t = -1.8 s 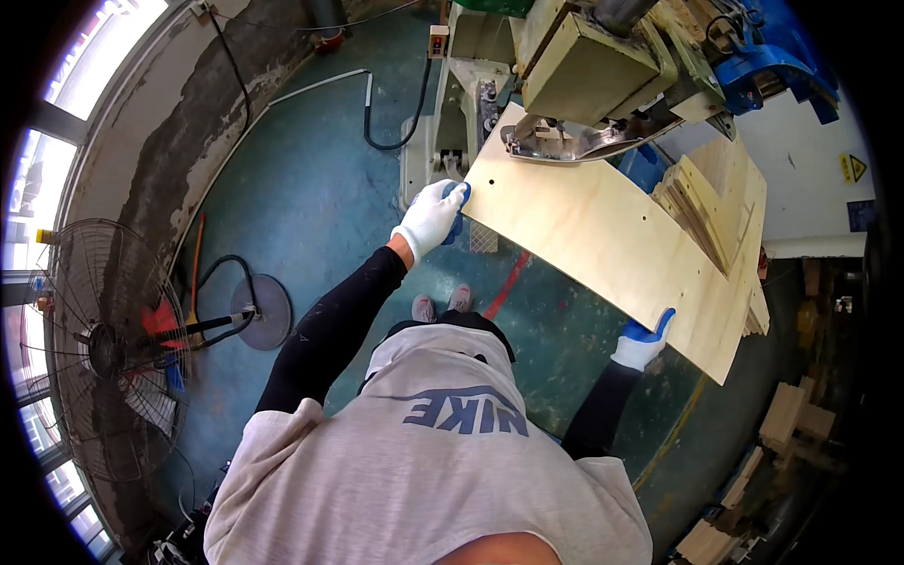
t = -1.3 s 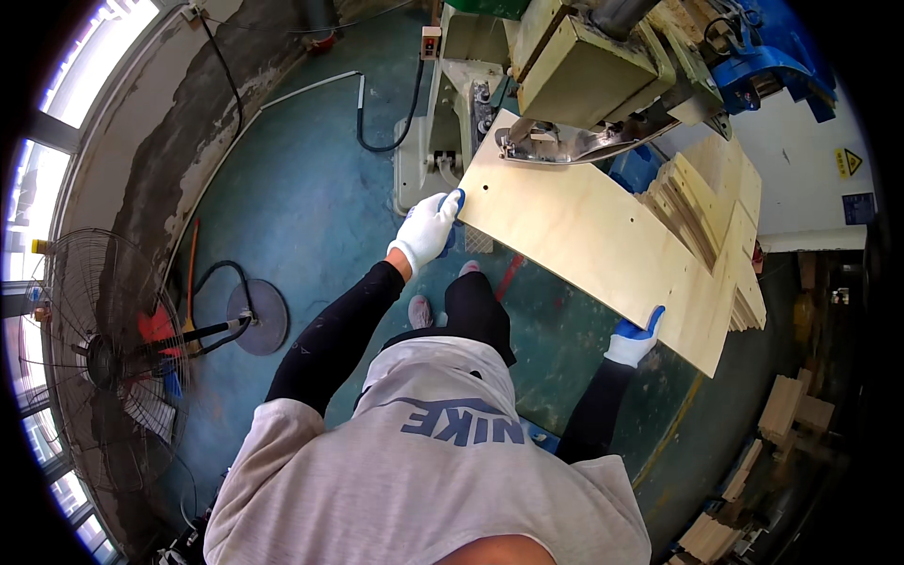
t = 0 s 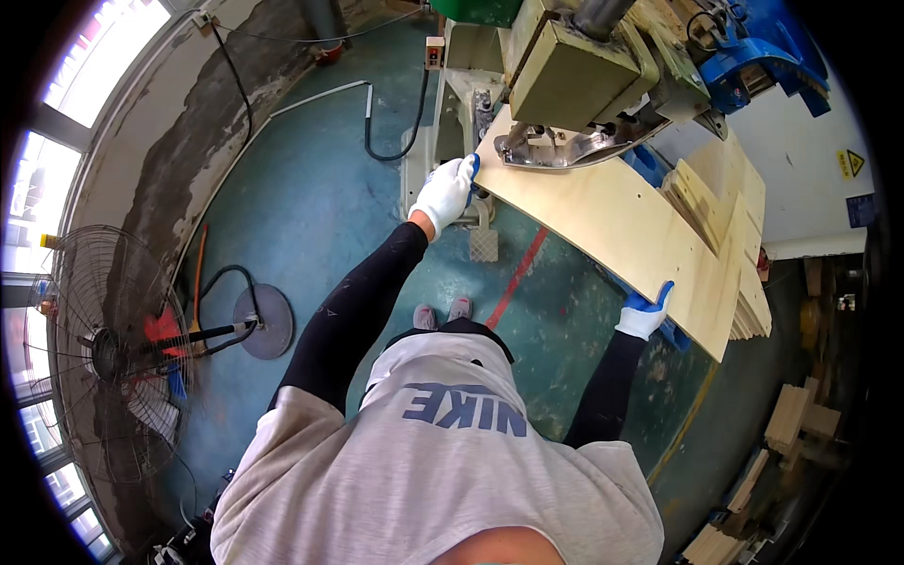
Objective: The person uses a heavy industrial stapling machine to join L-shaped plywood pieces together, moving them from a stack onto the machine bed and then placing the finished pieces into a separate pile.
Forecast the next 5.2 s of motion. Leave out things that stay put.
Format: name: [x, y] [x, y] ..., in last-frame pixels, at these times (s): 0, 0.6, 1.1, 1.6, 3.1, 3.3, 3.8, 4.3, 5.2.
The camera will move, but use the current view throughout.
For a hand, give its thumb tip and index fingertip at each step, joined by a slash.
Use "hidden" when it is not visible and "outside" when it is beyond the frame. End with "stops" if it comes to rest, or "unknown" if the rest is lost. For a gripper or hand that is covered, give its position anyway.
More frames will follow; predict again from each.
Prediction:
L-shaped pale plywood panel: [624, 229] [628, 229] [632, 226] [542, 234] [530, 198] stops
left hand: [473, 160]/[473, 177] [472, 168]/[470, 185] [470, 162]/[470, 182] [320, 252]/[321, 238] [323, 190]/[313, 183] [322, 201]/[311, 196] [322, 192]/[316, 187] stops
right hand: [673, 286]/[669, 271] [673, 287]/[669, 273] [675, 283]/[670, 267] [598, 272]/[589, 254] [586, 236]/[574, 221] [585, 245]/[574, 231] stops

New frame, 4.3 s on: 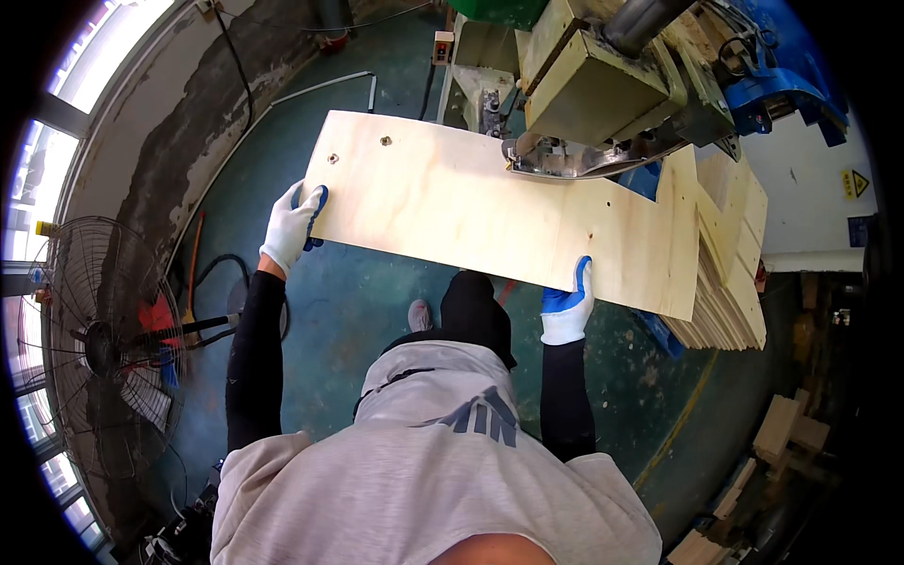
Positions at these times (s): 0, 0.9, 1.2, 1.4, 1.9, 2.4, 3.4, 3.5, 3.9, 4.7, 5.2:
L-shaped pale plywood panel: [534, 215] [537, 210] [537, 214] [536, 214] [537, 212] [541, 214] [501, 218] stops
left hand: [322, 188]/[316, 182] [322, 185]/[317, 179] [321, 184]/[315, 179] [320, 188]/[316, 182] [319, 185]/[313, 179] [310, 197]/[313, 186] [373, 229]/[389, 218] [370, 225]/[387, 211] stops
right hand: [591, 261]/[580, 243] [590, 259]/[579, 241] [592, 256]/[580, 239] [592, 254]/[580, 238] [591, 257]/[580, 239] [641, 270]/[628, 251] [634, 313]/[614, 304] [731, 238]/[719, 222] [805, 99]/[788, 90] [781, 94]/[769, 84] [755, 197]/[754, 188]

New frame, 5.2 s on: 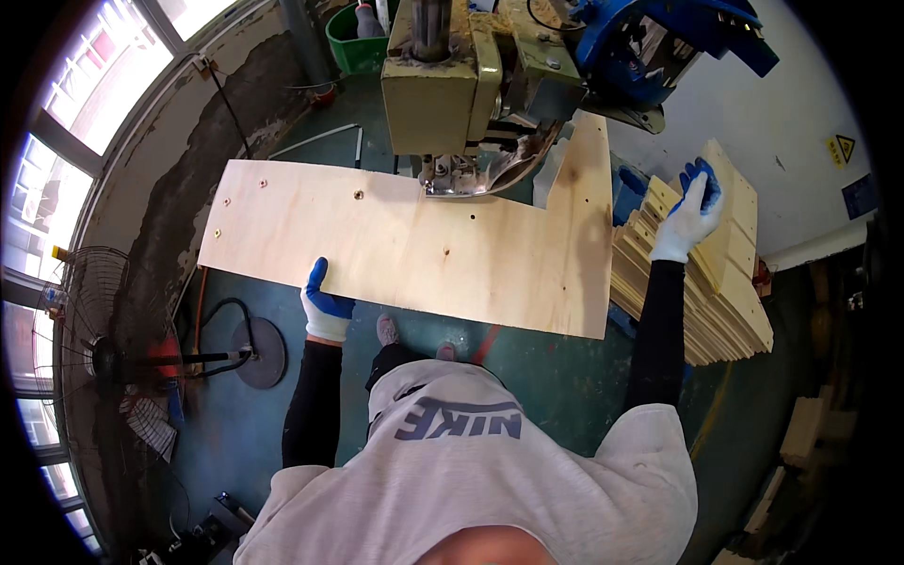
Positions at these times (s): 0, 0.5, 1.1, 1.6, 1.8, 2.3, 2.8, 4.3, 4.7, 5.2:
L-shaped pale plywood panel: [441, 250] [401, 281] [397, 237] [410, 222] [408, 229] [406, 231] [297, 232] [298, 202] [297, 183] [299, 195]
left hand: [320, 263]/[334, 249] [281, 279]/[295, 267] [284, 232]/[298, 223] [298, 226]/[314, 220] [296, 226]/[314, 219] [306, 232]/[319, 224] [229, 223]/[240, 213] [294, 246]/[294, 225] [286, 214]/[287, 199] [294, 227]/[293, 211]
right hand: [696, 172]/[696, 164] [579, 281]/[580, 271] [574, 250]/[575, 241] [578, 235]/[582, 230] [576, 240]/[580, 234] [579, 249]/[580, 244] [463, 276]/[473, 267] [443, 245]/[445, 242] [432, 248]/[434, 250] [432, 250]/[441, 246]

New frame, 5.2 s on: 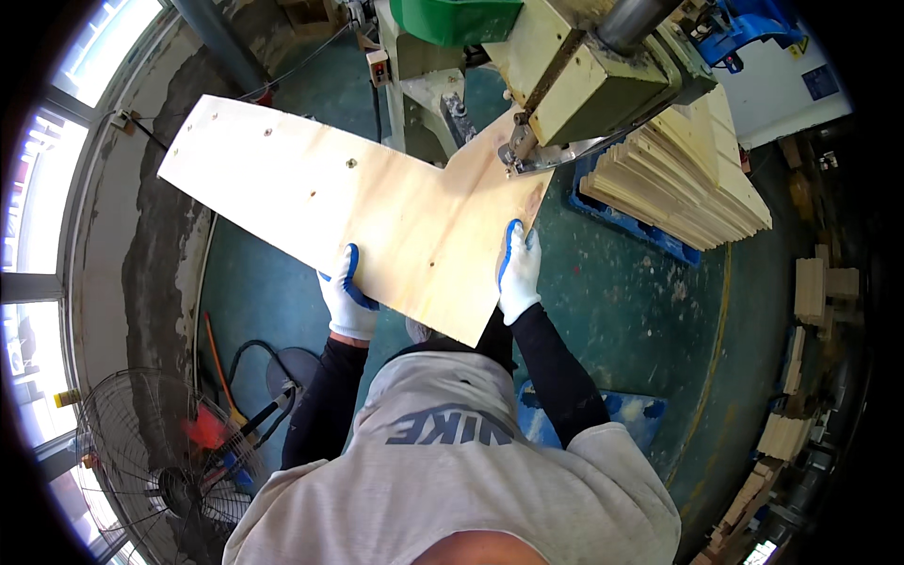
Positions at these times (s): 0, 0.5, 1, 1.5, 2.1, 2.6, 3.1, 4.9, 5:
L-shaped pale plywood panel: [339, 206] [323, 204] [213, 316] [224, 285] [223, 281] [156, 330] [582, 383] [758, 111] [757, 110]
left hand: [349, 245]/[334, 226] [345, 238]/[330, 219] [219, 292]/[223, 273] [231, 284]/[233, 268] [230, 288]/[228, 271] [233, 319]/[235, 299] [422, 337]/[429, 334] [685, 130]/[668, 115] [686, 131]/[669, 117]
right hand: [516, 220]/[513, 213] [517, 219]/[514, 212] [475, 215]/[465, 207] [479, 195]/[469, 193] [477, 203]/[466, 197] [477, 218]/[467, 211] [628, 301]/[615, 301] [724, 159]/[733, 152] [722, 159]/[731, 151]

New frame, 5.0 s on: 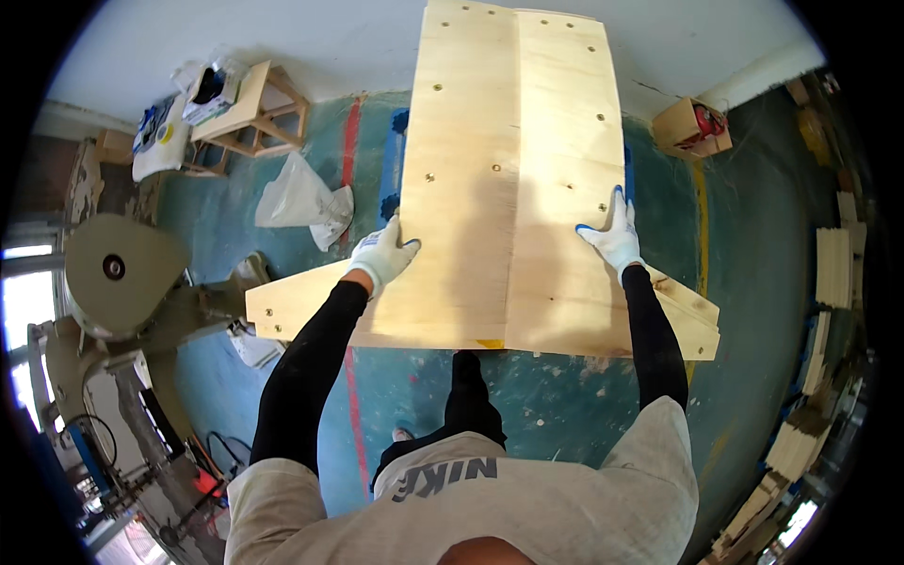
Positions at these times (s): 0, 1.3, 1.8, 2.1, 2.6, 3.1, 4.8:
L-shaped pale plywood panel: [455, 212] hidden hidden hidden hidden [463, 89] [463, 89]
L-shaped plywood panel with a seam: hidden outside outside outside outside outside [215, 501]
left hand: [418, 244]/[392, 219] outside outside outside outside outside [181, 495]/[173, 484]
right hand: [581, 229]/[622, 190] [312, 551]/[310, 549] outside outside outside [314, 561]/[303, 563] [282, 522]/[278, 508]

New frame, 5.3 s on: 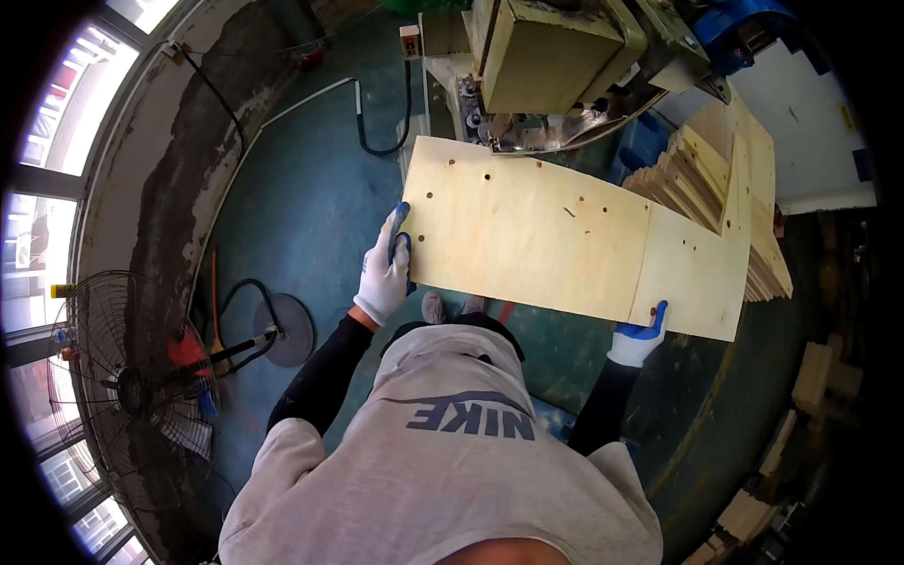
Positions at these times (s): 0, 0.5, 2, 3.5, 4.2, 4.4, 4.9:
L-shaped plywood panel with a seam: [590, 243] [586, 224] [620, 243] [629, 220] [627, 217] [572, 216] [428, 216]
left hand: [401, 241]/[399, 206] [405, 202]/[406, 173] [462, 179]/[463, 161] [467, 155]/[465, 170] [461, 158]/[459, 174] [366, 191]/[386, 196] [278, 203]/[297, 186]
right hand: [664, 305]/[657, 288] [666, 289]/[657, 278] [677, 327]/[671, 304] [686, 298]/[682, 278] [680, 298]/[675, 278] [649, 293]/[638, 271] [526, 287]/[514, 268]

